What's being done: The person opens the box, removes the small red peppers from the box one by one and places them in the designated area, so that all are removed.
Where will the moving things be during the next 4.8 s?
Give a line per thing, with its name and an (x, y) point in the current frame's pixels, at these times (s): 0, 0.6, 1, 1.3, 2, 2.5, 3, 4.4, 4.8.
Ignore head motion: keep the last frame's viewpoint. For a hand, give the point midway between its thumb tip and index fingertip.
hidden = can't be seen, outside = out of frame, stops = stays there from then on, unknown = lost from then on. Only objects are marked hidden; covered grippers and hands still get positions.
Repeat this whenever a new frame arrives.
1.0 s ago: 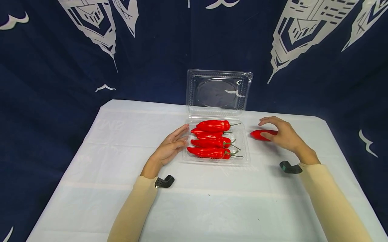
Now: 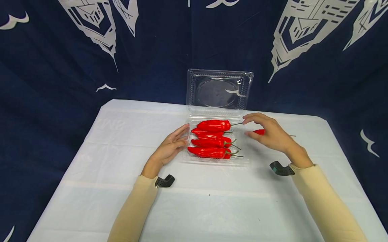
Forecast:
small red pepper: (212, 143) (212, 143) (212, 143) (212, 143) (209, 143) (209, 142) (209, 143) (216, 134) (222, 133)
right hand: (249, 129) (236, 134) (226, 137) (217, 140) (210, 144) (207, 143) (206, 143) (219, 137) (226, 136)

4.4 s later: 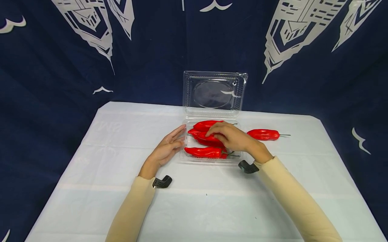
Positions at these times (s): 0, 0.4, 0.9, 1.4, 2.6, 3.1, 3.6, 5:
small red pepper: (212, 134) (218, 133) (233, 133) (245, 131) (265, 141) stops
right hand: (215, 137) (222, 135) (234, 134) (250, 133) (269, 145) (269, 148) (269, 147) (267, 141)

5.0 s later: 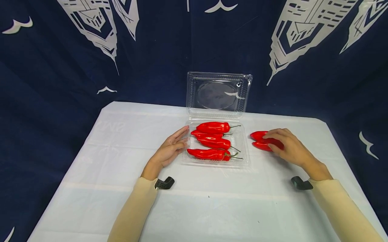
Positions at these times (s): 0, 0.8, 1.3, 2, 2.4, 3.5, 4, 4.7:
right hand: (271, 144) (256, 140) (241, 144) (220, 153) (215, 154) (206, 156) (206, 157) (210, 154)

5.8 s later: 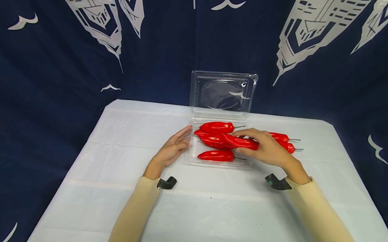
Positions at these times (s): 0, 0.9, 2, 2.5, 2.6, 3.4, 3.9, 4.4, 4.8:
small red pepper: (241, 143) (265, 147) (281, 157) (279, 159) (278, 159) stops
right hand: (239, 144) (262, 149) (280, 161) (279, 161) (279, 162) (279, 163) (282, 162) (282, 161) (280, 157)

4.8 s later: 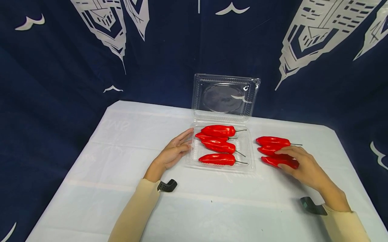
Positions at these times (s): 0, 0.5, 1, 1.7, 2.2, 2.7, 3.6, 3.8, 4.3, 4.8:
right hand: (282, 161) (273, 156) (264, 147) (249, 137) (234, 132) (226, 130) (219, 135) stops

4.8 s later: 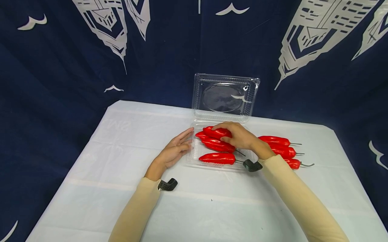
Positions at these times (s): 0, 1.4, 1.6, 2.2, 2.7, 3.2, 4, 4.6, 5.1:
small red pepper: (220, 133) (251, 132) (257, 132) (268, 139) (276, 150) (280, 162) (286, 168) stops
right hand: (221, 134) (252, 134) (258, 135) (269, 142) (277, 153) (280, 165) (287, 172) stops

